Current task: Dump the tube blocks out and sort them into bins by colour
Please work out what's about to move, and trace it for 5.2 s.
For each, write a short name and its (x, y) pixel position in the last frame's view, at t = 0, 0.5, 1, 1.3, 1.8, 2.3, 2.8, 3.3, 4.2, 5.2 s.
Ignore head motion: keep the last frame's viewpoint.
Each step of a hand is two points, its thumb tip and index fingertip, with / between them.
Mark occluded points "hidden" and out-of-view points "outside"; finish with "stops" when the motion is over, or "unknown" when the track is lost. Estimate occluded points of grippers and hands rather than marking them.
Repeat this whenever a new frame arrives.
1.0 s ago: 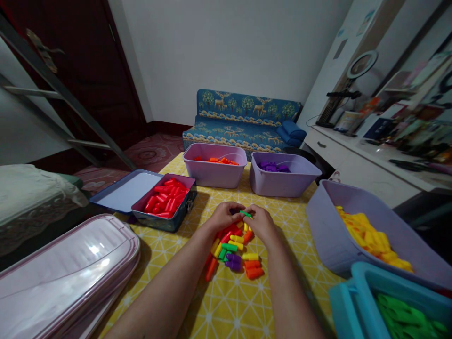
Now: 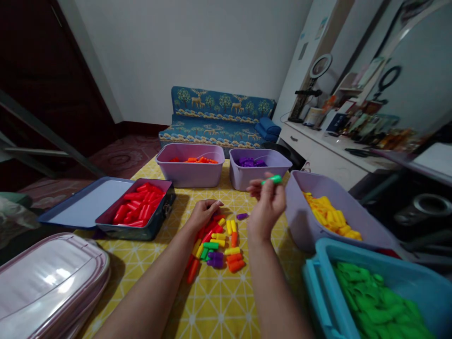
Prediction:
green tube block: hidden hidden hidden hidden hidden hidden (207, 205) (210, 209) (207, 211) (216, 202)
bunch of mixed tube blocks: (215, 245) (215, 245) (215, 245) (210, 241) (217, 239) (226, 215) (217, 215) (217, 218) (213, 224) (216, 233)
left hand: (223, 202)/(224, 207) (224, 205)/(224, 207) (220, 202)/(222, 205) (212, 214)/(213, 203) (216, 283)/(213, 223) (228, 222)/(228, 203) (214, 206)/(211, 197) (215, 212)/(216, 198) (205, 208)/(212, 194) (205, 205)/(213, 196)
right hand: (272, 182)/(266, 176) (256, 188)/(248, 187) (217, 224)/(218, 209) (220, 214)/(220, 210) (224, 208)/(223, 209) (234, 197)/(228, 202) (225, 202)/(223, 201) (219, 210)/(216, 204) (216, 209)/(216, 199) (217, 204)/(215, 202)

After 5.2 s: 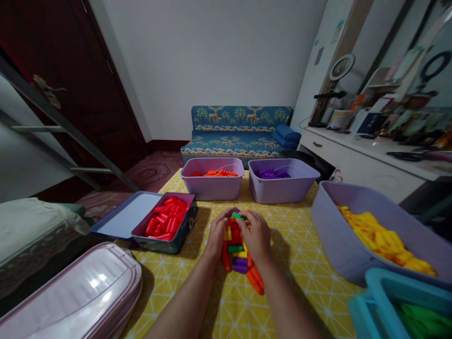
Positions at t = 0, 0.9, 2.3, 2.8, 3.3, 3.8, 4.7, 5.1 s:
purple tube block: hidden (258, 242) (267, 182) hidden hidden hidden hidden hidden
left hand: (227, 219)/(234, 210) (232, 221)/(237, 216) (234, 223)/(236, 221) (233, 223)/(236, 221) (230, 228)/(236, 218) (233, 221)/(234, 218) (230, 216)/(229, 219) (230, 218)/(229, 221)
right hand: (239, 218)/(237, 216) (260, 205)/(261, 205) (262, 182)/(262, 176) (257, 188)/(254, 186) (244, 223)/(234, 218) (239, 215)/(237, 214) stops

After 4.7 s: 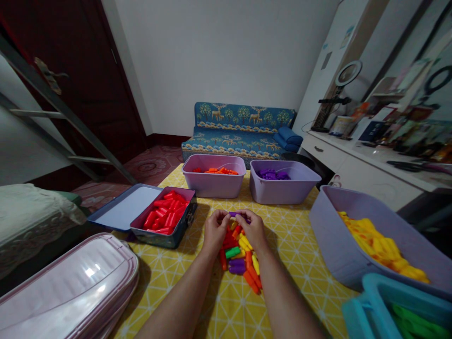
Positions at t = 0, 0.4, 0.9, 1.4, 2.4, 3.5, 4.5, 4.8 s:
purple tube block: (234, 215) (234, 215) (234, 216) (234, 216) (262, 181) (271, 176) hidden hidden
left hand: (230, 215)/(229, 218) (230, 216)/(229, 219) (230, 216)/(230, 218) (231, 216)/(231, 219) (231, 216)/(231, 218) (249, 198)/(255, 185) (233, 231)/(232, 218) (224, 218)/(226, 213)
right hand: (237, 215)/(235, 214) (238, 216)/(236, 214) (237, 216)/(235, 214) (237, 216)/(234, 214) (265, 184)/(264, 179) (272, 179)/(277, 174) (240, 228)/(237, 217) (241, 218)/(240, 215)

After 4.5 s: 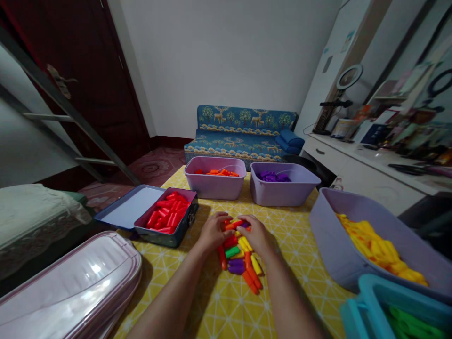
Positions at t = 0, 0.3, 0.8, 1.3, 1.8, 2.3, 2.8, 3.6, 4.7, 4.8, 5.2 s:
orange tube block: hidden hidden hidden (224, 225) (224, 215) (228, 216) (223, 212) (218, 174) hidden hidden hidden
green tube block pair: (232, 251) (232, 251) (232, 251) (232, 251) (232, 251) (232, 251) (232, 251) (232, 251) (235, 234) (234, 228) (240, 222)
bunch of mixed tube blocks: (239, 250) (239, 250) (239, 250) (239, 250) (239, 250) (239, 250) (239, 250) (239, 250) (238, 234) (236, 226) (235, 222)
left hand: (233, 231)/(232, 219) (225, 219)/(227, 214) (232, 226)/(229, 215) (230, 225)/(228, 223) (221, 215)/(223, 219) (224, 216)/(226, 219) (221, 214)/(222, 211) (217, 179)/(217, 175) (242, 264)/(242, 220) (243, 246)/(239, 214) (234, 228)/(237, 215)
right hand: (240, 229)/(237, 218) (241, 219)/(240, 216) (241, 220)/(239, 215) (239, 227)/(232, 211) (241, 221)/(237, 216) (236, 223)/(235, 211) (231, 226)/(230, 216) (230, 192)/(232, 175) (239, 246)/(239, 217) (237, 235)/(239, 212) (249, 230)/(239, 215)

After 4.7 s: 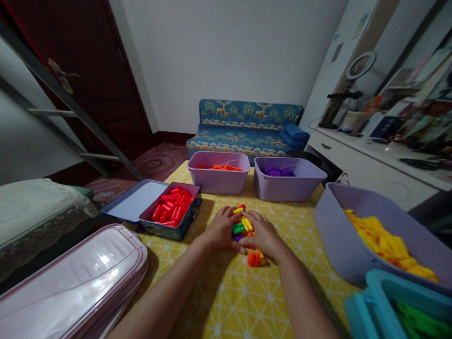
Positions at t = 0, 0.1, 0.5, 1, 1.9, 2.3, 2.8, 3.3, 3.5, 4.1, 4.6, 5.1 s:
yellow tube block: (247, 224) (245, 217) (250, 219) (250, 216) (364, 219) hidden hidden hidden hidden hidden hidden hidden
green tube block pair: (238, 229) (237, 223) (243, 217) (246, 225) (246, 225) (247, 223) (248, 201) (336, 192) outside hidden hidden hidden
yellow tube block: hidden hidden hidden hidden (254, 218) (254, 218) (254, 218) (254, 218) (254, 218) (245, 220) (244, 216) (261, 200)
bunch of mixed tube blocks: (242, 229) (240, 221) (239, 216) (240, 219) (242, 224) stops
left hand: (245, 258)/(245, 215) (247, 241)/(243, 209) (238, 223)/(240, 210) (241, 222)/(243, 213) (237, 216)/(238, 213) (237, 216)/(238, 213) (239, 215)/(240, 216) (241, 217)/(241, 217) (240, 216)/(240, 218) (240, 222)/(241, 209) (238, 215)/(240, 207) (232, 208)/(236, 207)
right hand: (242, 240)/(242, 212) (241, 230)/(242, 207) (253, 225)/(242, 210) (255, 220)/(247, 207) (357, 208)/(344, 198) (242, 223)/(245, 218) (250, 203)/(254, 197) (331, 196)/(327, 193) outside/(436, 204) (245, 221)/(240, 207) (243, 217)/(239, 210) (262, 202)/(262, 198)

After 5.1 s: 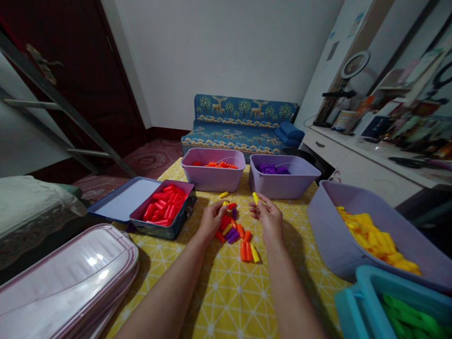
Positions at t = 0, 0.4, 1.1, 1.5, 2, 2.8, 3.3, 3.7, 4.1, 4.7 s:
yellow tube block: (256, 198) (353, 199) hidden hidden hidden hidden hidden hidden hidden hidden
yellow tube block: (225, 204) (229, 206) (236, 210) (313, 186) hidden hidden hidden hidden hidden hidden
red tube block cluster: hidden hidden hidden hidden hidden (223, 224) (227, 222) (238, 213) (236, 208) (233, 211)
left hand: (227, 206)/(231, 205) (231, 210)/(232, 208) (235, 214)/(236, 212) (234, 215)/(233, 218) (233, 215)/(233, 215) (229, 205)/(230, 203) (228, 239)/(236, 222) (239, 221)/(236, 212) (238, 211)/(236, 218) (241, 223)/(233, 230)
right hand: (257, 200)/(257, 195) (358, 205)/(344, 196) (236, 210)/(235, 205) (313, 191)/(315, 188) (341, 203)/(329, 192) (245, 216)/(244, 211) (239, 236)/(236, 225) (234, 220)/(236, 210) (237, 212)/(237, 208) (241, 216)/(238, 210)

